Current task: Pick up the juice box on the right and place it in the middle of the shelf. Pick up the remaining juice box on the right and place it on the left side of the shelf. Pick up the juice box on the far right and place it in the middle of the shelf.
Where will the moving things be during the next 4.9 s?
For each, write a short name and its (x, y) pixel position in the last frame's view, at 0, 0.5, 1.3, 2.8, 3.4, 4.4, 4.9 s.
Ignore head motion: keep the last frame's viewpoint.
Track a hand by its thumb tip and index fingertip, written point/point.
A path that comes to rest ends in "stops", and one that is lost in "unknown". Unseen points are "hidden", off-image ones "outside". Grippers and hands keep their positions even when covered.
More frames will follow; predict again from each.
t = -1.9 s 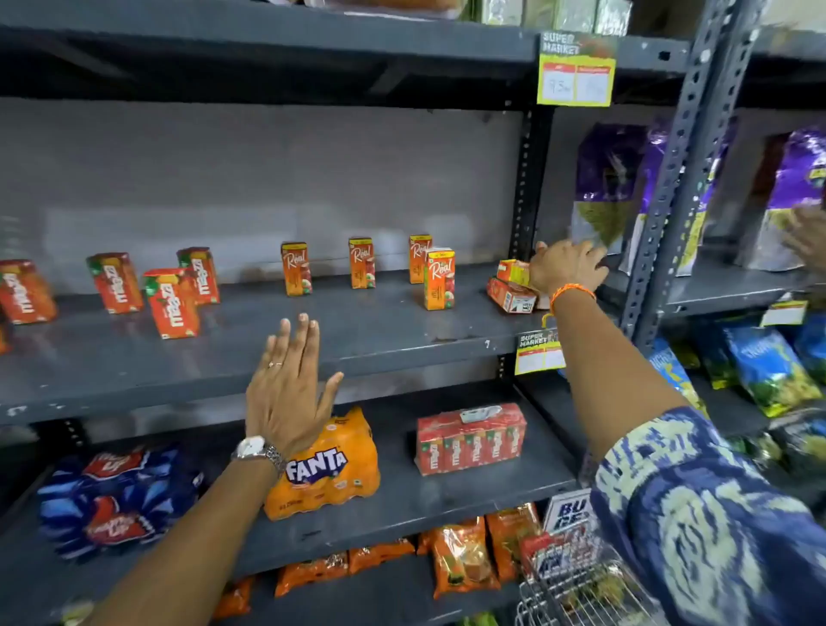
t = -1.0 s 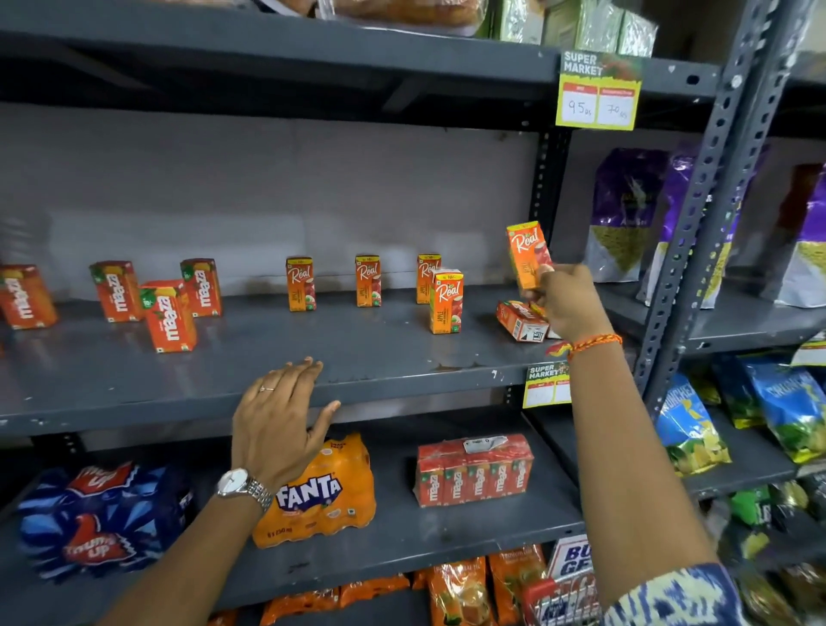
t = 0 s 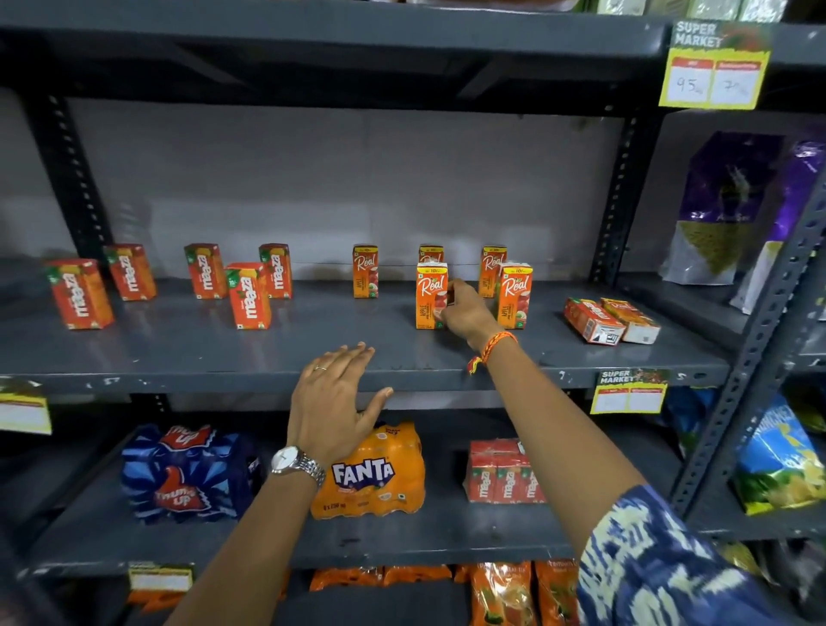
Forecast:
red Maaza juice box: (592, 321) (592, 321) (578, 304) (211, 285) (158, 297) stops
left hand: (387, 387)/(366, 353) (388, 387)/(365, 352) (420, 383)/(405, 354) (142, 385)/(146, 359) (94, 385)/(108, 362) (330, 387)/(328, 357) (397, 389)/(393, 359)
right hand: (433, 310)/(438, 292) (498, 285)/(505, 279) (575, 317)/(614, 305) (208, 304)/(223, 282) (161, 309)/(180, 292) (438, 288)/(421, 268) (608, 293)/(646, 306)

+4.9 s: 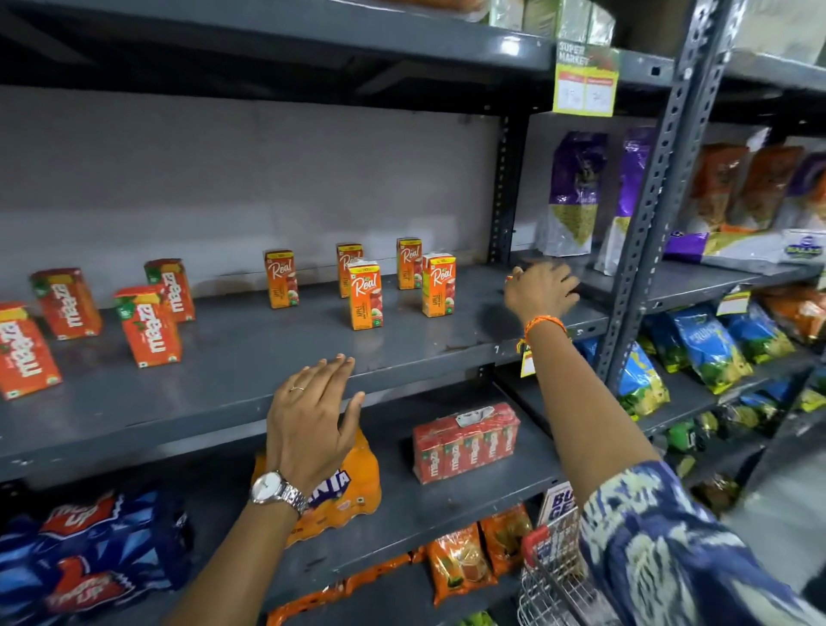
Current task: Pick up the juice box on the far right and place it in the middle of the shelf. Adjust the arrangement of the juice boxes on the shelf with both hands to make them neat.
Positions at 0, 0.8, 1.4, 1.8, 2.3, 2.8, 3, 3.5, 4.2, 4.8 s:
orange Real juice box: (522, 293) (507, 294) (496, 249) (390, 256) (285, 300) (281, 308) (281, 308) (282, 307) stops
left hand: (356, 395)/(343, 365) (358, 398)/(343, 368) (341, 406)/(326, 367) (260, 416)/(247, 382) (260, 419)/(245, 384) (262, 390)/(249, 379) (278, 361)/(245, 327) (290, 331)/(271, 319) (296, 332)/(277, 320) (321, 389)/(282, 369)
right hand: (520, 272)/(548, 279) (519, 285)/(524, 286) (492, 279)/(487, 269) (382, 286)/(385, 275) (290, 322)/(296, 315) (312, 325)/(314, 305) (363, 296)/(379, 280) (363, 308)/(368, 288) (369, 310)/(376, 289) (421, 306)/(450, 284)

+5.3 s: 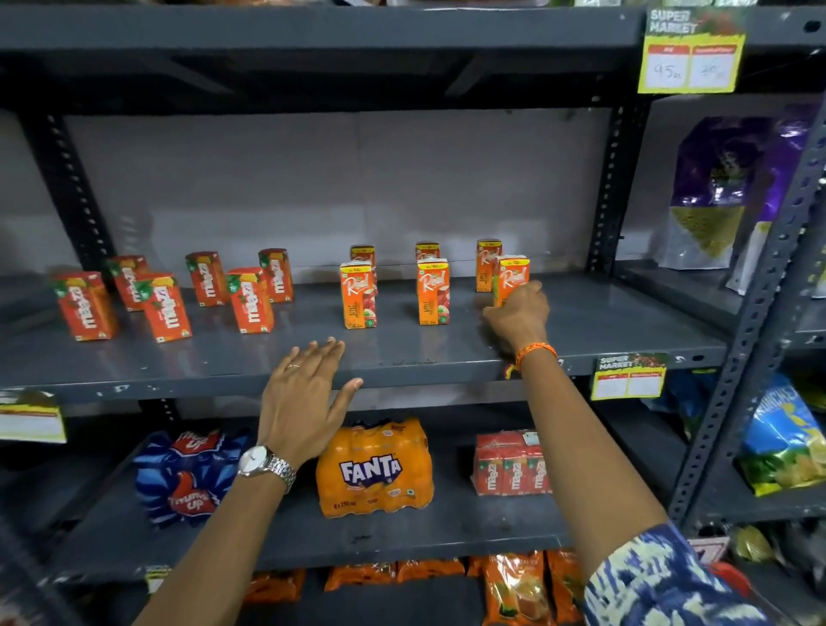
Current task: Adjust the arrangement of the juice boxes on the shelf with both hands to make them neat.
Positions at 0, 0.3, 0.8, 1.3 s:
left hand: (355, 379)/(336, 349) (193, 345)/(205, 345) (150, 327)/(159, 326) (171, 317)/(178, 321)
right hand: (487, 312)/(528, 289) (432, 281)/(464, 247) (231, 322)/(263, 291) (249, 320)/(269, 299)

